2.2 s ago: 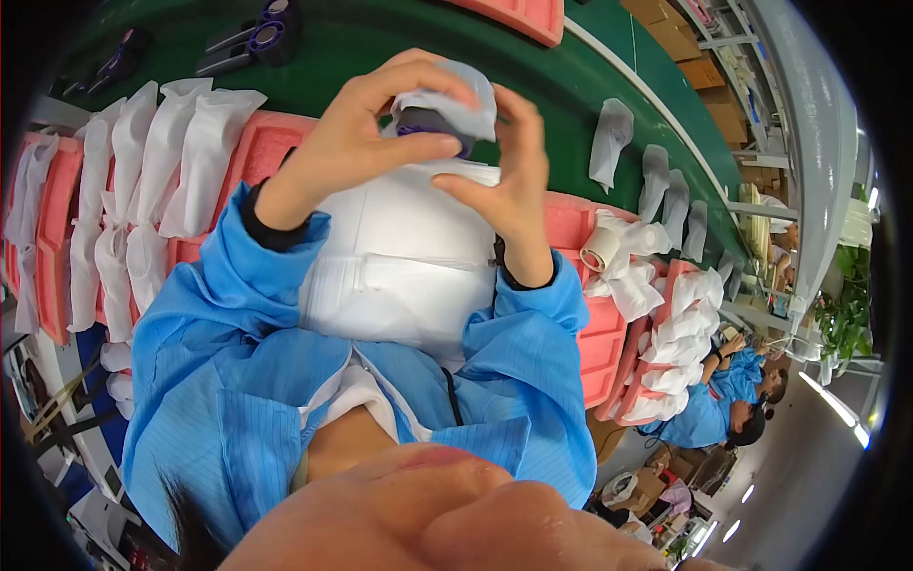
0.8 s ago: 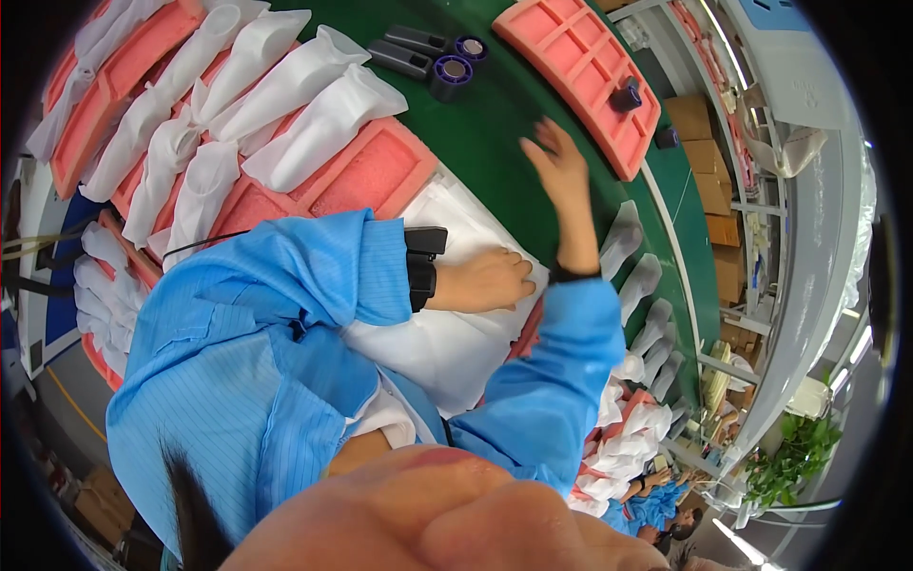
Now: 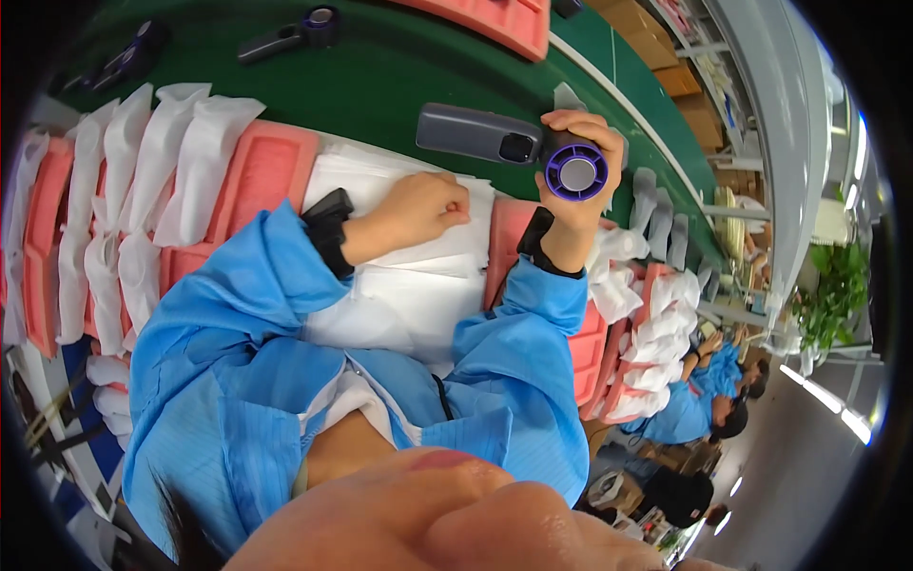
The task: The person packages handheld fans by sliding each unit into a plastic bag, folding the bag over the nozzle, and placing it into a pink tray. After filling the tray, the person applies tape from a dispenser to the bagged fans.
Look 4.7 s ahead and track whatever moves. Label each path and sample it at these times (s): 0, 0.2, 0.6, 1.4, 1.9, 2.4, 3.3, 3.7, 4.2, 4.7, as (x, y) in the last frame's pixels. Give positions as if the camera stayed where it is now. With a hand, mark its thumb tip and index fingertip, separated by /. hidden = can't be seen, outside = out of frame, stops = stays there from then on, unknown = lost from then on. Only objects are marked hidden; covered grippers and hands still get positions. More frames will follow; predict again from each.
gray and purple handheld fan: (521, 146) (569, 179) (553, 183) (491, 149) (481, 156) (467, 152) (488, 142) (484, 143) (461, 168) (563, 133)
translucent white plastic bag: (414, 221) (436, 218) (442, 180) (464, 121) (470, 134) (451, 128) (494, 145) (488, 133) (454, 160) (563, 133)
left hand: (463, 222)/(456, 215) (464, 207)/(460, 200) (452, 154)/(444, 151) (457, 188)/(487, 168) (449, 177)/(488, 116) (451, 186)/(482, 114) (423, 91)/(406, 87) (470, 150)/(458, 128) (443, 113)/(434, 102) (464, 243)/(462, 218)
right hand: (530, 171)/(574, 126) (570, 198)/(609, 159) (543, 196)/(572, 151) (464, 166)/(489, 111) (451, 156)/(489, 118) (447, 175)/(496, 115) (468, 169)/(474, 154) (466, 168)/(472, 154) (474, 201)/(470, 181) (485, 95)/(513, 60)

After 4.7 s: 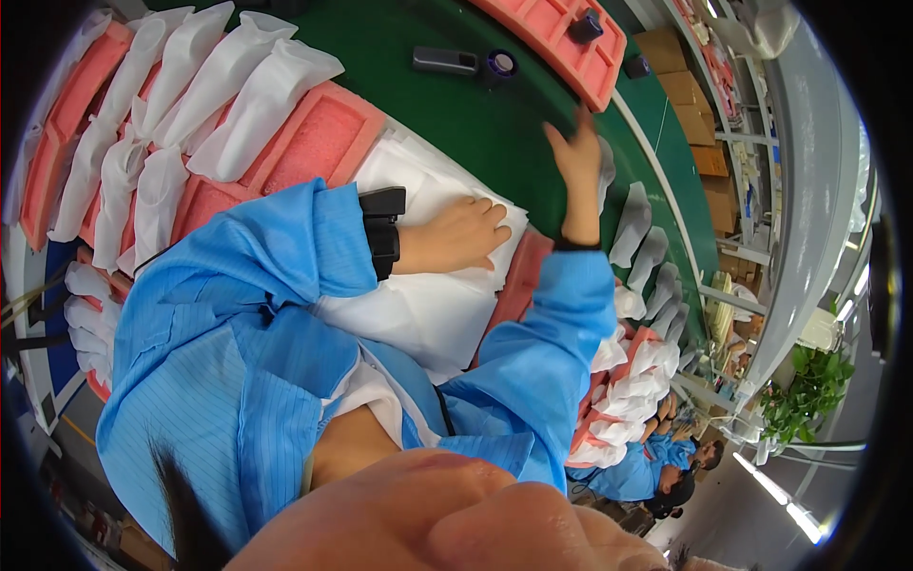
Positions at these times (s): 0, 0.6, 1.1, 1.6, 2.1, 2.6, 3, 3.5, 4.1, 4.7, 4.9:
gray and purple handheld fan: (469, 63) (533, 154) (638, 249) (565, 200) (564, 186) (579, 191) (562, 185) (565, 176) (600, 160) (616, 204) (616, 204)
gray and purple handheld fan: hidden hidden (335, 15) (335, 15) (335, 15) (335, 15) (335, 15) (335, 15) (335, 15) (343, 29) (359, 35)
translucent white plastic bag: hidden (448, 231) (481, 213) (509, 140) (519, 130) (552, 160) (554, 161) (567, 169) (600, 160) (616, 204) (616, 204)
left hand: (485, 262)/(490, 238) (494, 253)/(491, 243) (513, 196)/(508, 189) (520, 142)/(518, 144) (514, 138)/(513, 129) (512, 220)/(549, 209) (507, 188)/(538, 162) (530, 192)/(531, 172) (509, 237)/(515, 209) (508, 254)/(511, 239) (497, 254)/(501, 249)
right hand: (542, 130)/(577, 105) (550, 173)/(574, 129) (623, 260)/(668, 245) (532, 217)/(568, 171) (512, 197)/(572, 159) (526, 185)/(572, 156) (497, 187)/(543, 148) (509, 179)/(527, 156) (579, 179)/(590, 178) (366, 62)/(393, 27) (379, 60)/(401, 26)

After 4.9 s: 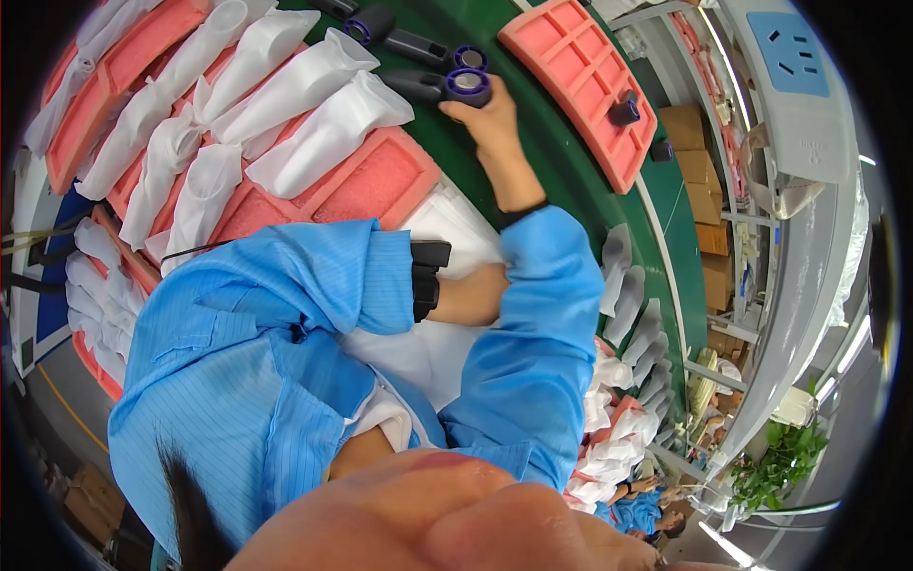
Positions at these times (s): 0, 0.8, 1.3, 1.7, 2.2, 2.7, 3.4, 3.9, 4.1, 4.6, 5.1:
gray and purple handheld fan: (441, 87) (642, 334) (631, 314) (646, 315) (633, 313) (646, 315) (646, 318) (640, 306) (638, 293) stops
translucent white plastic bag: hidden (514, 269) (548, 169) (550, 156) (559, 157) (572, 163) (580, 182) (576, 169) (570, 152) (567, 167) (567, 177)
left hand: (510, 309)/(514, 305) (544, 252)/(536, 248) (560, 222)/(557, 220) (557, 225)/(559, 205) (557, 201)/(564, 195) (572, 250)/(578, 227) (537, 275)/(572, 245) (540, 271)/(575, 241) (538, 262)/(572, 228) (539, 266)/(572, 239) (551, 276)/(578, 236)
right hand: (439, 106)/(464, 77) (609, 330)/(646, 311) (565, 293)/(600, 269) (565, 281)/(611, 263) (532, 277)/(585, 258) (556, 267)/(595, 261) (562, 270)/(588, 237) (573, 262)/(580, 231) (555, 263)/(564, 224) (569, 258)/(563, 224) (538, 256)/(581, 234)

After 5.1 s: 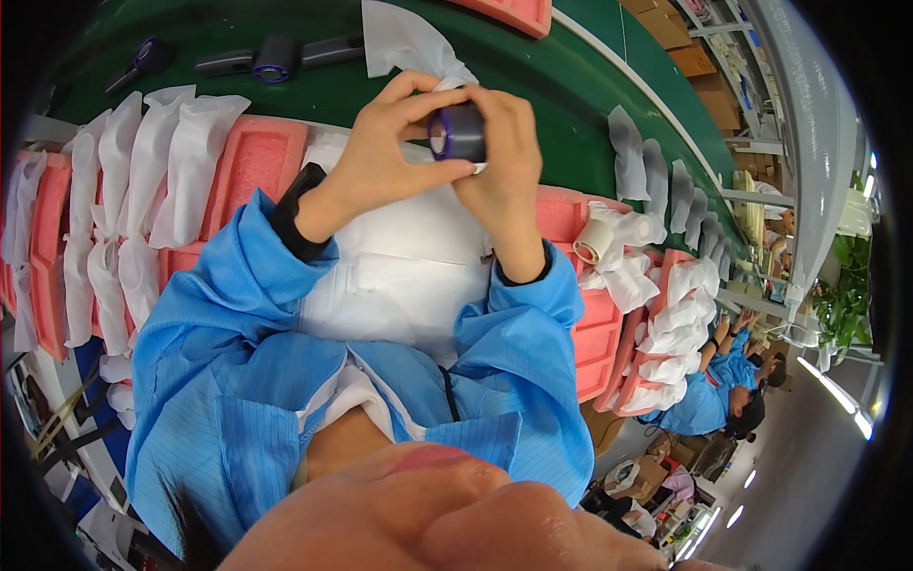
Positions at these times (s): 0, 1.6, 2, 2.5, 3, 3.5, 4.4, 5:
gray and purple handheld fan: (456, 121) (528, 140) (552, 127) (513, 111) (494, 120) (451, 158) (574, 99) (574, 99)
gray and purple handheld fan: (340, 50) (340, 50) (340, 50) (340, 50) (340, 50) (340, 50) (468, 79) (512, 128)
translucent white plastic bag: (414, 50) (551, 119) (550, 133) (526, 104) (496, 116) (446, 150) (575, 98) (575, 98)
left hand: (464, 161)/(467, 100) (438, 389)/(455, 381) (416, 431)/(420, 422) (408, 194)/(422, 180) (460, 156)/(445, 131) (430, 96)/(416, 96) (458, 215)/(453, 202) (457, 221)/(454, 201)
right hand: (449, 148)/(472, 96) (473, 149)/(494, 107) (499, 124)/(523, 105) (489, 133)/(498, 110) (469, 139)/(483, 117) (474, 193)/(468, 160) (478, 89)/(499, 51) (521, 152)/(568, 114)

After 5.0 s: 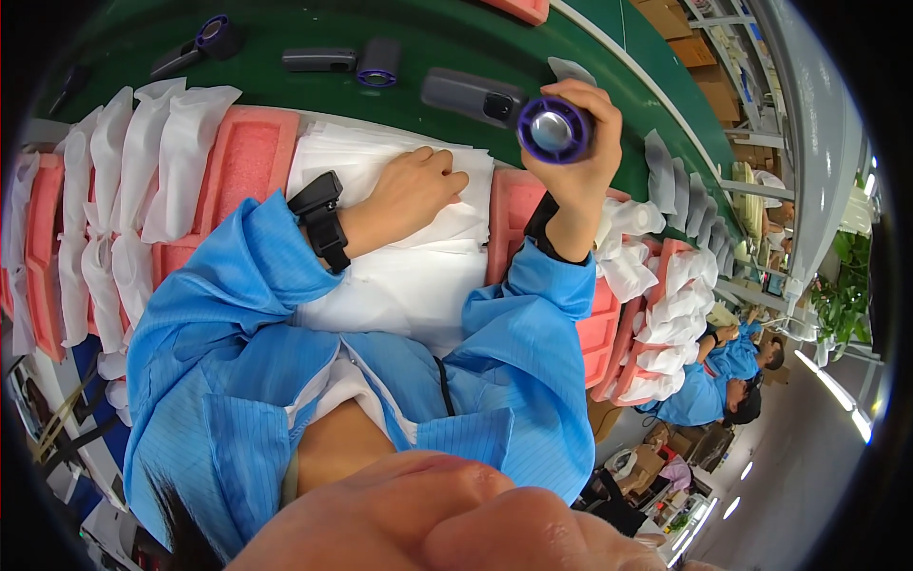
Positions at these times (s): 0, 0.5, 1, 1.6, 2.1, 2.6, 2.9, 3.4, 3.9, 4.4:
gray and purple handheld fan: (506, 110) (540, 102) (574, 160) (495, 130) (444, 140) (487, 113) (414, 108) (439, 96) (522, 74) (604, 130)
gray and purple handheld fan: (351, 61) (351, 61) (351, 61) (351, 61) (351, 61) (351, 61) (351, 61) (351, 61) (351, 61) (434, 85)
translucent white plastic bag: (407, 193) (407, 193) (420, 176) (422, 113) (374, 78) (471, 104) (425, 77) (436, 84) (523, 71) (604, 130)
left hand: (452, 206)/(449, 187) (450, 196)/(446, 185) (450, 168)/(448, 160) (431, 102)/(433, 100) (435, 117)/(433, 99) (452, 183)/(492, 146) (442, 143)/(466, 77) (448, 129)/(432, 84) (444, 125)/(433, 104) (460, 208)/(453, 191)
right hand: (517, 135)/(565, 96) (538, 126)/(580, 84) (579, 183)/(626, 133) (494, 152)/(540, 110) (433, 145)/(478, 93) (455, 128)/(510, 72) (431, 153)/(478, 79) (448, 131)/(469, 93) (517, 117)/(529, 102) (491, 111)/(469, 76)

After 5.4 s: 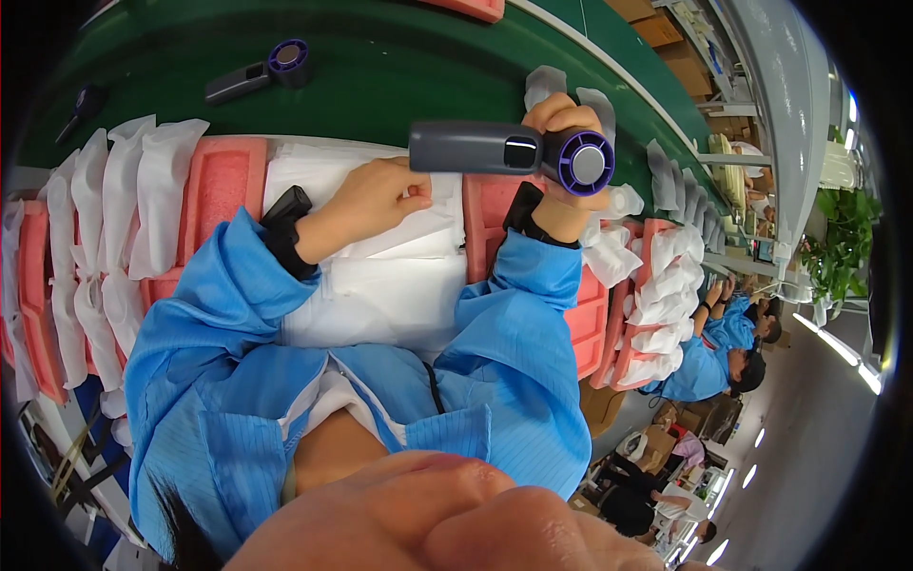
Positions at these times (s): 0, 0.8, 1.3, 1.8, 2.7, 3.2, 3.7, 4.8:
gray and purple handheld fan: (519, 151) (502, 151) (401, 126) (402, 118) (356, 125) (403, 94) (416, 111) (509, 84)
translucent white plastic bag: (392, 207) (403, 148) (375, 86) (400, 73) (378, 145) (420, 88) (424, 104) (509, 84)
left hand: (422, 202)/(417, 196) (397, 132)/(391, 128) (346, 83)/(361, 79) (385, 118)/(385, 105) (385, 126)/(388, 69) (397, 126)/(379, 97) (373, 95)/(359, 90) (435, 217)/(428, 192)
right hand: (558, 190)/(549, 124) (526, 180)/(518, 118) (415, 168)/(418, 83) (415, 146)/(420, 68) (395, 158)/(416, 80) (396, 150)/(402, 104) (423, 158)/(404, 132) (415, 95)/(443, 48)

